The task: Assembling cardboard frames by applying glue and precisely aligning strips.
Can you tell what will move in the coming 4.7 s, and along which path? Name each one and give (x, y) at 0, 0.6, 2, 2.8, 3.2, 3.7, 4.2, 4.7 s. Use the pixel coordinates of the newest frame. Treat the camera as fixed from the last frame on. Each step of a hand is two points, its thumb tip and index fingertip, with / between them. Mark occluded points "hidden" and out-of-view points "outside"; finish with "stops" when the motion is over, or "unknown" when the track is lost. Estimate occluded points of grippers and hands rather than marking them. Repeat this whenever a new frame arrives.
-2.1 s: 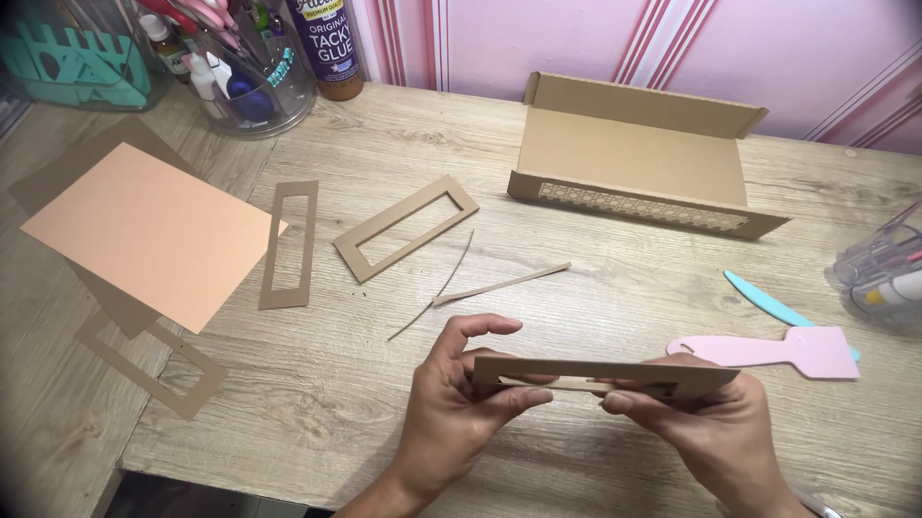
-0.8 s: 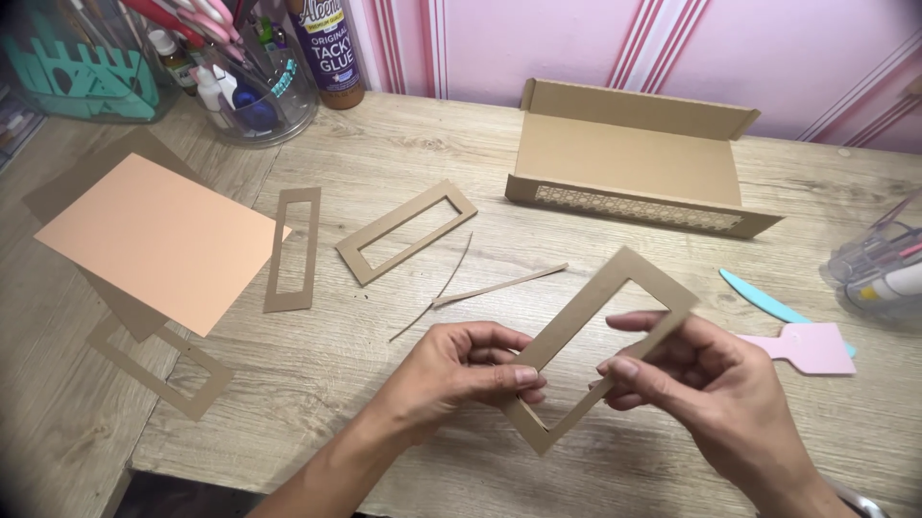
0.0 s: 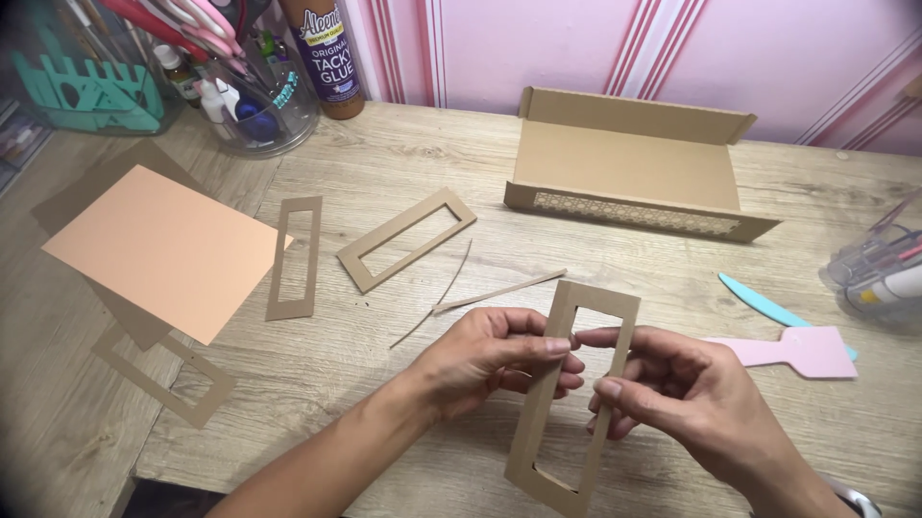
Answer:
folded cardboard window frame: (576, 396) (590, 301) (619, 297) (604, 293) (609, 309) (620, 306) (601, 322) (589, 320)
left hand: (566, 350)/(569, 347) (537, 283)/(538, 265) (531, 315)/(533, 262) (520, 290)/(514, 252) (527, 295)/(523, 262) (522, 288)/(525, 268) (497, 333)/(515, 317) (553, 349)/(553, 320)
right hand: (600, 390)/(580, 339) (672, 375)/(605, 285) (685, 331)/(662, 298) (732, 322)/(681, 298) (735, 350)/(680, 341) (742, 333)/(692, 329) (726, 313)/(690, 325) (650, 318)/(642, 290)

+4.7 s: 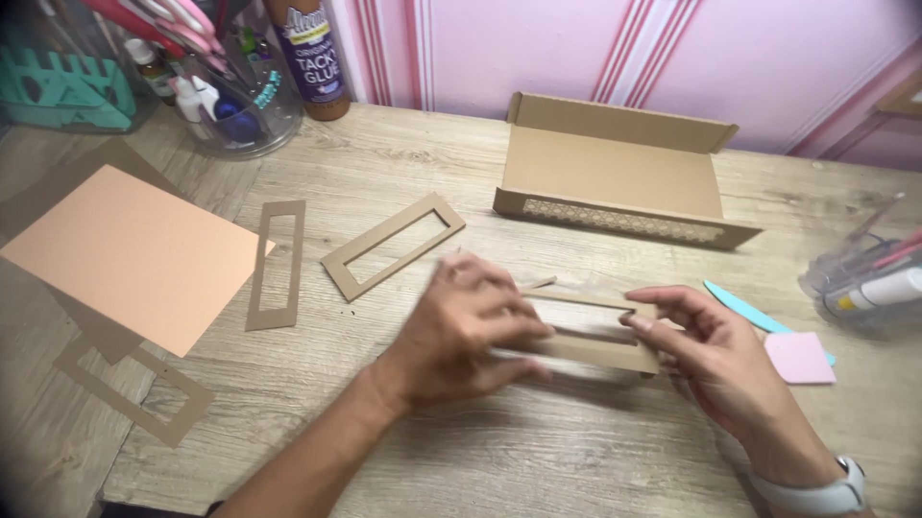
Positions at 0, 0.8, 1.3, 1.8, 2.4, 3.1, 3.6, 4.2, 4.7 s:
folded cardboard window frame: (579, 328) (566, 335) (566, 331) (566, 338) (564, 379) stops
left hand: (544, 358)/(544, 329) (546, 342)/(534, 346) (542, 336)/(535, 340) (541, 338)/(552, 301) (517, 368)/(536, 374) (532, 405)/(526, 410) (526, 459)/(537, 433) (547, 468)/(524, 414) (551, 464)/(523, 421)
right hand: (638, 324)/(631, 297) (612, 341)/(593, 333) (612, 340)/(592, 331) (616, 339)/(638, 256) (584, 422)/(564, 398) (593, 458)/(562, 413) (568, 461)/(551, 411) (565, 471)/(547, 418) (629, 446)/(624, 393)

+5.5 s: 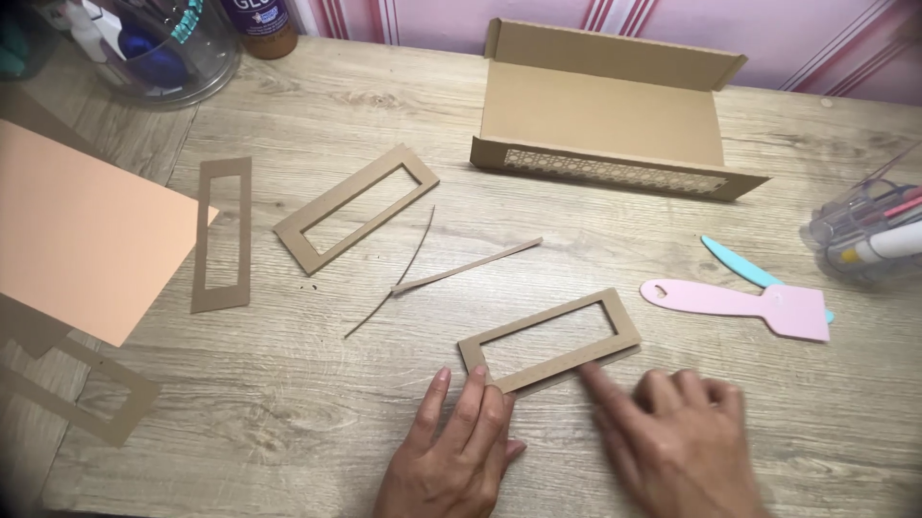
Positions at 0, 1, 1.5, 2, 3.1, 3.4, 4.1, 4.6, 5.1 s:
folded cardboard window frame: (549, 341) (560, 317) (576, 284) (563, 351) (553, 350) stops
straight thin cardboard strip: (467, 266) (467, 266) (467, 266) (467, 266) (619, 353) (607, 346) (551, 313) (534, 283) (580, 306)
curved thin cardboard strip: (401, 279) (401, 279) (401, 279) (401, 279) (401, 279) (401, 279) (401, 279) (412, 282) (573, 299)
left hand: (533, 437)/(508, 394) (462, 381)/(415, 289) (503, 314)/(499, 279) (376, 247)/(382, 212) (562, 303)/(558, 289) (547, 297)/(563, 272) (542, 305)/(540, 278) (396, 304)/(385, 298) (526, 309)/(527, 281)
right hand: (590, 420)/(581, 363) (645, 330)/(680, 302) (631, 307)/(645, 280) (626, 356)/(614, 316) (583, 324)/(569, 332) (585, 328)/(563, 310) (562, 326)/(561, 308) (551, 292)/(546, 279) (584, 309)/(575, 287)

